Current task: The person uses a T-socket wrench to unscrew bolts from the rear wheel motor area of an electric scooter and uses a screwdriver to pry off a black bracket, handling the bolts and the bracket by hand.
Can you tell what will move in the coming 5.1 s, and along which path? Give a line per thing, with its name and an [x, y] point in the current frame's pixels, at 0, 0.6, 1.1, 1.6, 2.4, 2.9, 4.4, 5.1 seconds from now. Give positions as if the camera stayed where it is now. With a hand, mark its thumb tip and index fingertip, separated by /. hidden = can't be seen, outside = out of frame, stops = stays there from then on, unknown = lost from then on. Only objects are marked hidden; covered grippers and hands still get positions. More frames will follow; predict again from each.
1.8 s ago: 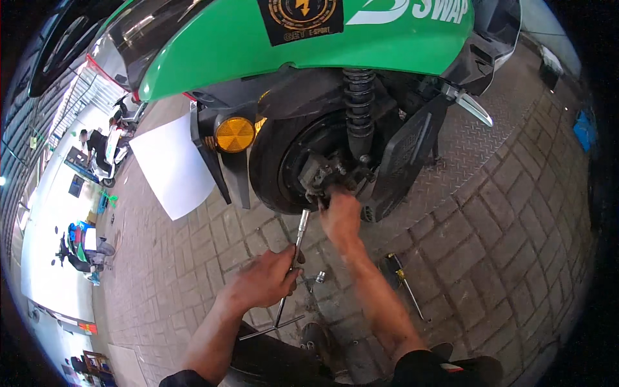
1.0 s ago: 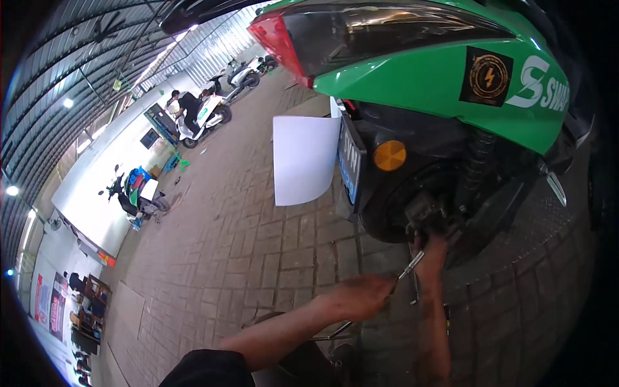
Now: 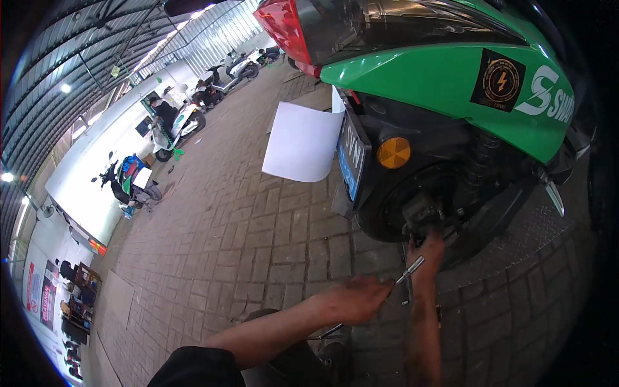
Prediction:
chrome T-socket wrench: [389, 288] [389, 288] [393, 290] [376, 299] [381, 298] [383, 298] [390, 311] [386, 298]
gray metal brake caliper: [421, 212] [421, 212] [421, 212] [420, 215] [421, 210] [419, 214] [403, 255] [405, 265]
left hand: [383, 304]/[389, 281] [382, 305]/[387, 283] [386, 309]/[391, 285] [374, 312]/[379, 290] [380, 314]/[384, 288] [381, 314]/[384, 288] [377, 327]/[387, 305] [377, 312]/[382, 295]
right hand: [416, 235]/[424, 228] [412, 238]/[423, 228] [414, 239]/[425, 230] [402, 226]/[430, 220] [399, 216]/[436, 214] [398, 221]/[430, 213] [395, 265]/[397, 255] [435, 331]/[435, 311]

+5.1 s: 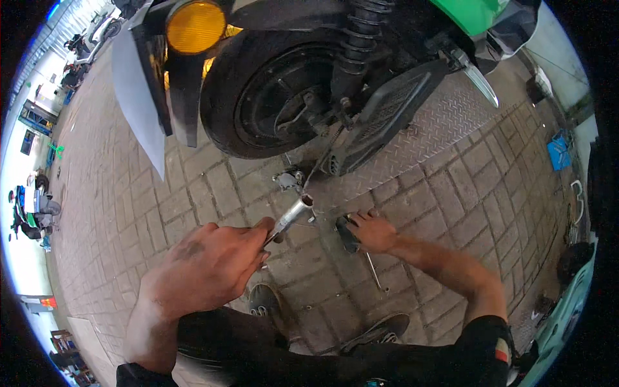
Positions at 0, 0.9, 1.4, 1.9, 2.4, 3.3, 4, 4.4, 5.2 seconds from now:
chrome T-socket wrench: [268, 239] [281, 255] [275, 260] [266, 267] stops
screwdriver with black and yellow handle: [369, 259] [369, 259] [369, 259] [369, 259] [384, 252] [414, 224] stops
black oval plastic cover: [346, 235] [346, 235] [346, 235] [346, 235] [346, 235] [356, 234] [410, 189] [409, 187] [397, 171]
left hand: [264, 262]/[262, 236] [266, 267]/[279, 241] [257, 271]/[272, 243] [260, 281]/[269, 253] [256, 281]/[264, 257] [256, 288]/[263, 262] [260, 288]/[258, 268] [254, 285]/[262, 253] [257, 282]/[264, 256]
right hand: [358, 243]/[350, 222] [344, 239]/[338, 228] [352, 229]/[346, 218] [337, 238]/[332, 230] [369, 229]/[365, 209] [368, 251]/[343, 224] [395, 196]/[420, 168] [395, 193]/[421, 166] [364, 253]/[360, 239]

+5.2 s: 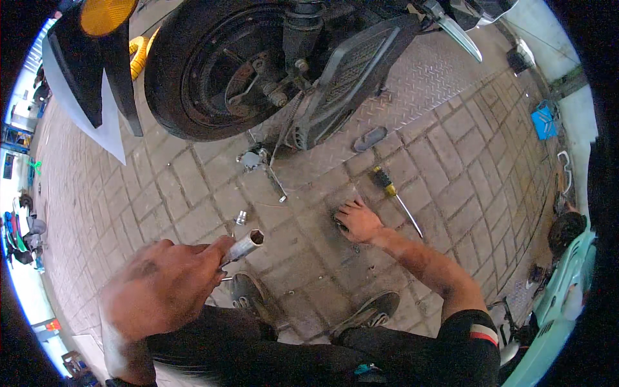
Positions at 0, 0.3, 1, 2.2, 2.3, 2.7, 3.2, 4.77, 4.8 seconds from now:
chrome T-socket wrench: [222, 262] [221, 264] [216, 269] [215, 268] [216, 266] [214, 267] [227, 270] [203, 272] [206, 269]
gray metal brake caliper: [252, 159] [252, 159] [252, 159] [254, 158] [257, 161] [284, 209] [302, 214] [331, 178] [331, 178]
short chrome socket: [241, 218] [241, 218] [241, 218] [241, 218] [241, 218] [241, 218] [241, 218] [258, 208] [263, 201]
left hand: [214, 279]/[218, 248] [216, 284]/[214, 255] [218, 291]/[209, 269] [203, 281]/[215, 256] [203, 280]/[216, 253] [197, 279]/[213, 253] [207, 283]/[224, 249] [206, 286]/[196, 274] [207, 286]/[198, 274]
right hand: [344, 230]/[338, 215] [343, 230]/[337, 220] [347, 180]/[352, 166] [260, 164]/[275, 152] [268, 166]/[281, 153] [301, 192]/[291, 186] [308, 198]/[300, 194] [267, 216]/[267, 197] [270, 211]/[271, 190]

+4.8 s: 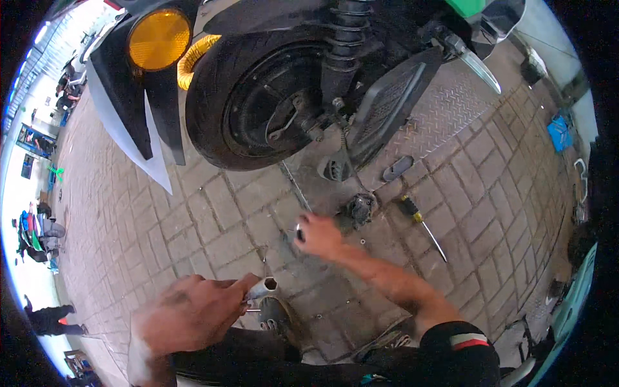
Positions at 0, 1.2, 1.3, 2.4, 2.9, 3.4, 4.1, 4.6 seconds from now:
chrome T-socket wrench: [247, 295] [329, 275] [315, 264] hidden [36, 226] [66, 113] [121, 18] outside
screwdriver with black and yellow handle: [421, 221] [425, 205] [421, 205] hidden hidden hidden hidden hidden
short chrome socket: [299, 232] [368, 175] [368, 175] hidden hidden hidden hidden hidden
left hand: [248, 311]/[238, 300] [315, 288]/[330, 268] [324, 282]/[326, 273] unknown
right hand: [300, 239]/[301, 219] [411, 224]/[418, 198] [408, 226]/[411, 199] unknown

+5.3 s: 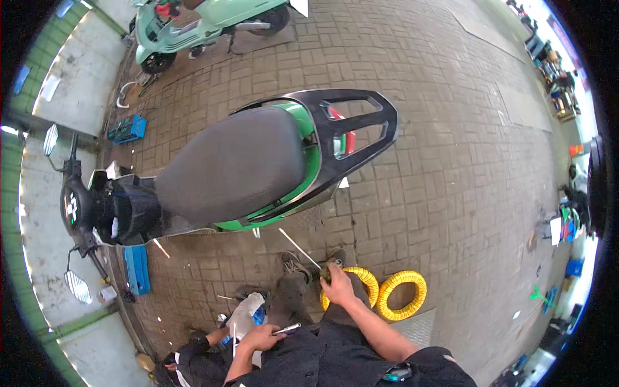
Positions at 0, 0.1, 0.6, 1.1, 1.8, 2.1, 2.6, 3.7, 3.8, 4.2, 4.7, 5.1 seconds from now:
chrome T-socket wrench: [269, 335] [272, 321] [297, 234] stops
screwdriver with black and yellow handle: [309, 257] [316, 256] [316, 224] [308, 229] [303, 230] [298, 231] [282, 228] [300, 233] stops
left hand: [286, 335]/[280, 332] [287, 321]/[281, 320] [303, 228]/[302, 235] [293, 210]/[295, 210] [299, 211]/[299, 210] [296, 210]/[296, 208] [281, 212]/[284, 217] [282, 213]/[283, 213] [290, 210]/[292, 208] [292, 200]/[295, 195] stops
right hand: [323, 277]/[328, 265] [325, 275]/[330, 265] [320, 234]/[322, 230] [311, 241]/[313, 235] [305, 241]/[306, 236] [296, 242]/[297, 238] [274, 237]/[282, 234] [299, 244]/[300, 240] [302, 243]/[302, 240] [306, 245]/[306, 237] [307, 247]/[306, 241] [304, 244]/[306, 235]

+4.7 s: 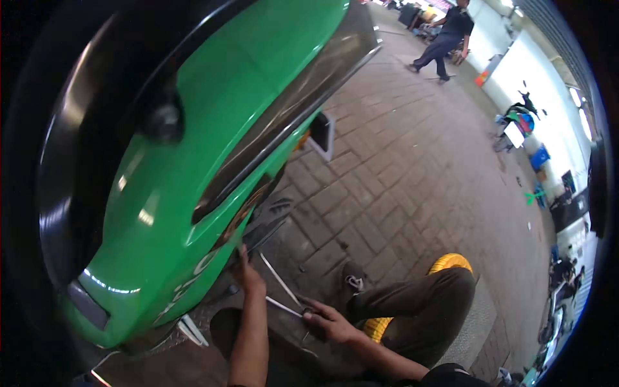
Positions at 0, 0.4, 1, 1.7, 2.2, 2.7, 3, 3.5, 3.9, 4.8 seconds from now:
chrome T-socket wrench: [288, 310] [288, 310] [288, 310] [288, 310] [288, 310] [288, 310] [288, 310] [281, 307] [276, 298] [255, 291]
screwdriver with black and yellow handle: [289, 293] [282, 293] [285, 291] [274, 290] [243, 300] [265, 287] [316, 286] [331, 275] stops
black oval plastic cover: hidden hidden hidden [233, 254] [237, 254] [243, 253] [271, 261] [312, 278] stops
left hand: [239, 249]/[237, 246] [236, 247]/[232, 246] [238, 249]/[229, 249] [227, 249]/[228, 245] [228, 254]/[229, 246] [241, 254]/[241, 247] [274, 255]/[272, 250] [244, 263]/[243, 262] [254, 258]/[242, 255] [247, 257]/[246, 251]
right hand: [306, 315]/[298, 307] [298, 312]/[291, 297] [300, 312]/[292, 297] [281, 317]/[279, 303] [220, 308]/[239, 263] [262, 301]/[262, 283] [322, 305]/[324, 287] [292, 311]/[292, 303] [285, 313]/[286, 303] [285, 305]/[280, 294]

